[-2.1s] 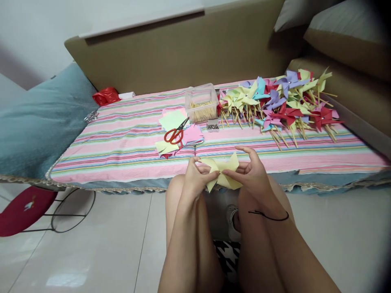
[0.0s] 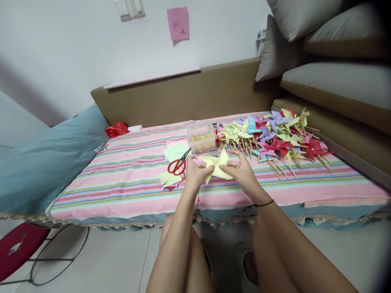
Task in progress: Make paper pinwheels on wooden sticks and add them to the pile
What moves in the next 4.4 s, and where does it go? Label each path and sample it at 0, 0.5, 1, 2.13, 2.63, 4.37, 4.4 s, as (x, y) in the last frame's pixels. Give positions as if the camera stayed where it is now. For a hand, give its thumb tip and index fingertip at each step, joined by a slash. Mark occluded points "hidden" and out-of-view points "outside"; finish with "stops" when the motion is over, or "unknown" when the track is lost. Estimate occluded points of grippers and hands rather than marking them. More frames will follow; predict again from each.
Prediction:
yellow paper pinwheel: (217, 166) (192, 149) (193, 151) (195, 151) (198, 151) (209, 156) (209, 156)
left hand: (213, 166)/(196, 158) (190, 148)/(177, 150) (191, 150)/(178, 150) (192, 150)/(179, 150) (196, 150)/(182, 150) (208, 153)/(193, 151) (208, 153)/(193, 151)
right hand: (219, 164)/(227, 152) (214, 158)/(212, 158) (214, 159)/(213, 162) (219, 166)/(219, 169) (223, 153)/(225, 155) unknown

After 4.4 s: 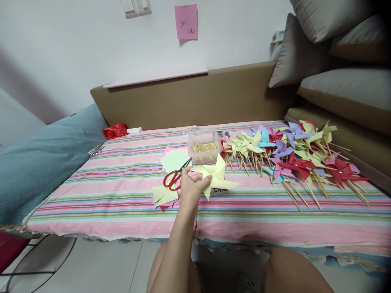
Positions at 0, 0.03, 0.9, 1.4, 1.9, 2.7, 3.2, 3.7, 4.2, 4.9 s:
yellow paper pinwheel: (214, 177) (214, 177) (218, 177) (220, 174) (221, 172) (220, 173) (219, 172) (219, 172) (220, 174) (224, 175)
left hand: (213, 174)/(194, 168) (213, 174)/(194, 168) (216, 176)/(196, 169) (219, 177)/(199, 172) (222, 177)/(201, 172) (224, 177)/(202, 172) stops

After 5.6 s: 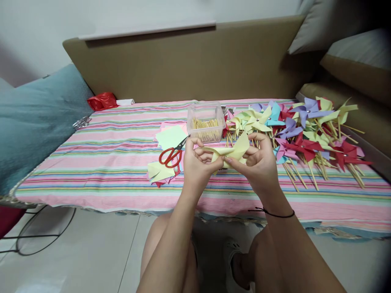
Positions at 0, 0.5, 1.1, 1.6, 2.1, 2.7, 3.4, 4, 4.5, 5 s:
yellow paper pinwheel: (227, 152) (229, 154) (230, 154) (227, 152) (225, 153) (227, 156) (158, 141) (157, 146) (157, 142) (203, 146)
wooden stick: hidden hidden hidden hidden hidden hidden hidden hidden (204, 96) (220, 145)
left hand: (225, 157)/(202, 148) (225, 159)/(204, 148) (230, 158)/(206, 148) (222, 151)/(201, 140) (225, 151)/(204, 142) (229, 157)/(207, 144) (159, 141)/(155, 141) (154, 144)/(153, 140) (157, 141)/(153, 138) (198, 144)/(181, 135)
right hand: (228, 158)/(247, 141) (232, 160)/(249, 141) (232, 159)/(248, 140) (230, 154)/(244, 135) (229, 155)/(240, 136) (232, 151)/(241, 135) (209, 124)/(208, 127) (197, 131)/(200, 130) (205, 101)/(201, 98) (219, 148)/(217, 151)

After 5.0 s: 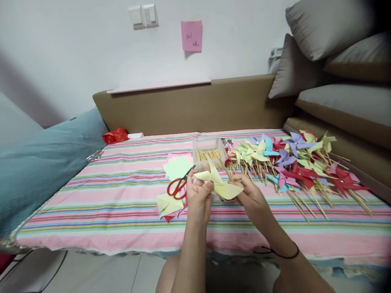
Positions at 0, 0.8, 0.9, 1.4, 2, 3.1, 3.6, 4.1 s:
yellow paper pinwheel: (216, 181) (211, 205) (211, 204) (213, 202) (209, 201) (206, 203) stops
wooden stick: (231, 181) (223, 192) (224, 192) (225, 189) (225, 190) (221, 193) stops
left hand: (213, 182)/(197, 172) (210, 187)/(197, 175) (209, 184)/(197, 175) (210, 185)/(197, 174) (208, 183)/(196, 175) (204, 184)/(194, 177) (202, 181)/(193, 176) (203, 186)/(193, 177)
right hand: (231, 183)/(229, 186) (235, 198)/(226, 184) (235, 198)/(226, 184) (237, 196)/(226, 189) (236, 194)/(233, 197) (233, 197)/(226, 198) stops

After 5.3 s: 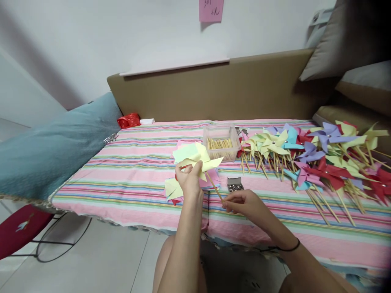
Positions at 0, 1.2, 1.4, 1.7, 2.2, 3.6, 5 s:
yellow paper pinwheel: (202, 163) (390, 130) (360, 149) (345, 158) (337, 162) stops
wooden stick: (216, 190) (379, 169) (375, 184) (355, 190) (352, 190) hidden hidden
pink slit paper square: (211, 178) (211, 178) (211, 178) (211, 178) (211, 178) (208, 174) (230, 174)
left hand: (202, 160)/(185, 161) (216, 163)/(208, 162) (212, 164)/(204, 163) (206, 165)/(200, 164) (200, 166)/(193, 165) (203, 182)/(203, 181) (231, 174)/(227, 167)
right hand: (222, 202)/(223, 207) (376, 186)/(373, 185) (385, 201)/(381, 201) (367, 203)/(362, 204) (389, 200)/outside (217, 180)/(213, 176) (247, 174)/(240, 168)

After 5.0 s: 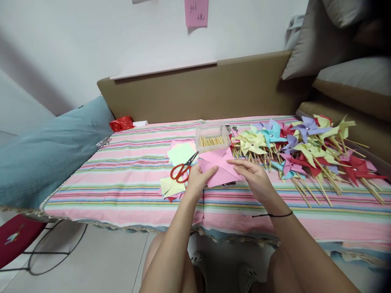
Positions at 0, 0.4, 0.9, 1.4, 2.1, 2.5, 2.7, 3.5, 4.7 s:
pink slit paper square: (219, 167) (221, 168) (223, 174) (223, 175) (221, 174) (224, 180) (224, 188) (229, 193) (228, 190)
left hand: (220, 167)/(217, 162) (221, 169)/(218, 166) (224, 173)/(221, 173) (223, 171)/(217, 179) (221, 171)/(216, 168) (217, 166)/(216, 166) (214, 165)/(215, 166) (229, 182)/(224, 179) (231, 185)/(221, 179)
right hand: (234, 167)/(229, 162) (236, 174)/(231, 171) (231, 170)/(231, 171) (227, 173)/(230, 173) (225, 172)/(233, 158) (226, 178)/(232, 161) (226, 186)/(228, 167) stops

